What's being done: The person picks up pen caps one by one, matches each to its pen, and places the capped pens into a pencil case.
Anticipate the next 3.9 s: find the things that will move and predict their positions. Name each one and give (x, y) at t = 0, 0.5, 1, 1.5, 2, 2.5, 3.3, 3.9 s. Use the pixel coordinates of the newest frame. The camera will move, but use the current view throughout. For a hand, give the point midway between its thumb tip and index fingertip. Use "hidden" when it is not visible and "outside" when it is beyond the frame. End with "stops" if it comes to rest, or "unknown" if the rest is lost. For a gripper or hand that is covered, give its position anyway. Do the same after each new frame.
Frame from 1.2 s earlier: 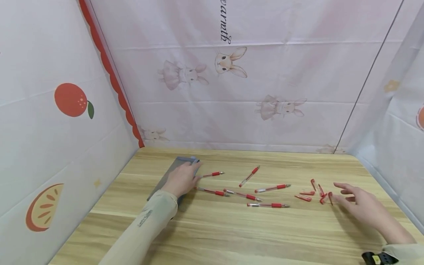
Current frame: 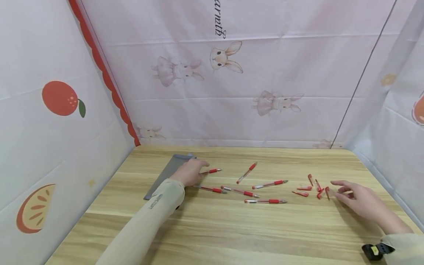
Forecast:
right hand: (330, 187) (326, 187) (325, 187) (324, 186) (323, 189) (324, 191) (329, 195) (332, 198)

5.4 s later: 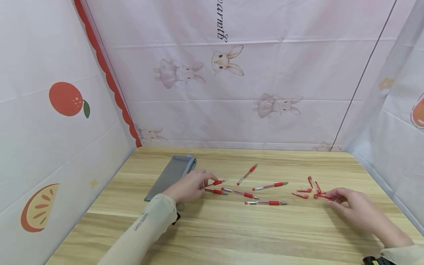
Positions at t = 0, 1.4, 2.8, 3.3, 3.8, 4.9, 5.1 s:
red gel pen: (212, 184) (217, 194) (224, 197) (227, 198) (227, 198) (232, 200) (232, 201)
red pen cap: (325, 197) (294, 196) (273, 195) (266, 195) (259, 194) (254, 198) (253, 198)
left hand: (208, 185) (214, 194) (222, 197) (224, 198) (223, 198) (228, 201) (229, 202)
right hand: (322, 200) (292, 200) (272, 199) (265, 198) (258, 196) (252, 200) (251, 202)

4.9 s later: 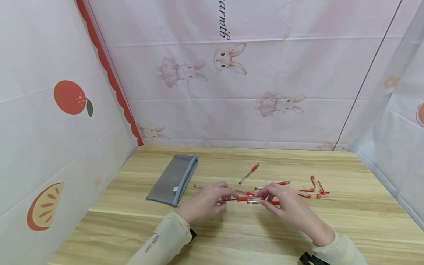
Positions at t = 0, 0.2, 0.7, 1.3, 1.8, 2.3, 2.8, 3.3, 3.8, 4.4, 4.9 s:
red gel pen: (234, 199) (234, 200) (236, 200) (236, 201) (236, 201) (236, 202) (237, 204) (237, 204) (237, 201) (226, 179) (217, 168)
red pen cap: (256, 197) (256, 198) (255, 198) (254, 199) (255, 200) (255, 201) (255, 203) (255, 201) (254, 198) (239, 173) (227, 161)
left hand: (231, 201) (231, 201) (234, 202) (235, 203) (235, 202) (235, 203) (235, 206) (235, 206) (237, 201) (224, 181) (215, 171)
right hand: (255, 200) (254, 201) (253, 201) (252, 203) (251, 202) (251, 203) (250, 205) (250, 203) (254, 199) (261, 192) (268, 188)

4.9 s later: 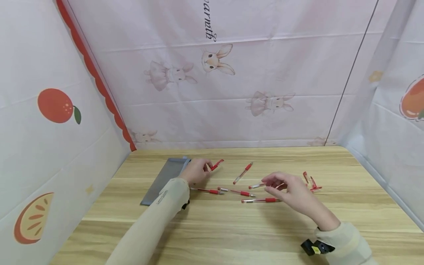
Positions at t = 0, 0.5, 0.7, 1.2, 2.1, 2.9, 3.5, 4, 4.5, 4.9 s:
left hand: (209, 172) (207, 170) (206, 169) (205, 169) (205, 168) (205, 166) (208, 164) (226, 165) (238, 169) (241, 172)
right hand: (260, 186) (264, 183) (265, 183) (267, 182) (268, 182) (274, 179) (281, 177) (291, 173) (303, 171) (310, 172)

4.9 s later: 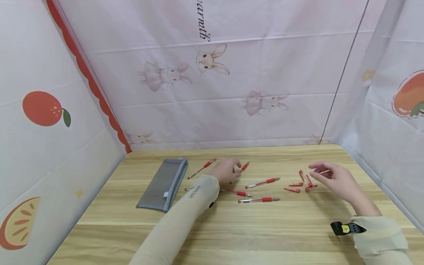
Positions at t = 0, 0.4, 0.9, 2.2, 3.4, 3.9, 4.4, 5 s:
red gel pen: (240, 172) (241, 171) (241, 171) (240, 170) (236, 175) (227, 180) (218, 185) (213, 186)
left hand: (238, 172) (239, 172) (238, 173) (237, 173) (230, 178) (222, 184) (213, 187) (208, 190)
right hand: (305, 170) (309, 171) (312, 174) (306, 180) (307, 179) (308, 179) (309, 180) (312, 179)

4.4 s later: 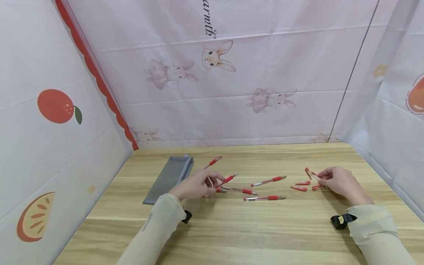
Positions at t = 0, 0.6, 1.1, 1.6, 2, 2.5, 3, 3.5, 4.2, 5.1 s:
red pen cap: (317, 175) (320, 176) (321, 174) (321, 171) (319, 168) (313, 166) (306, 165) (295, 166) (281, 169) (265, 178)
right hand: (316, 179) (319, 178) (320, 177) (319, 174) (317, 171) (310, 168) (303, 167) (294, 169) (282, 172) (265, 181)

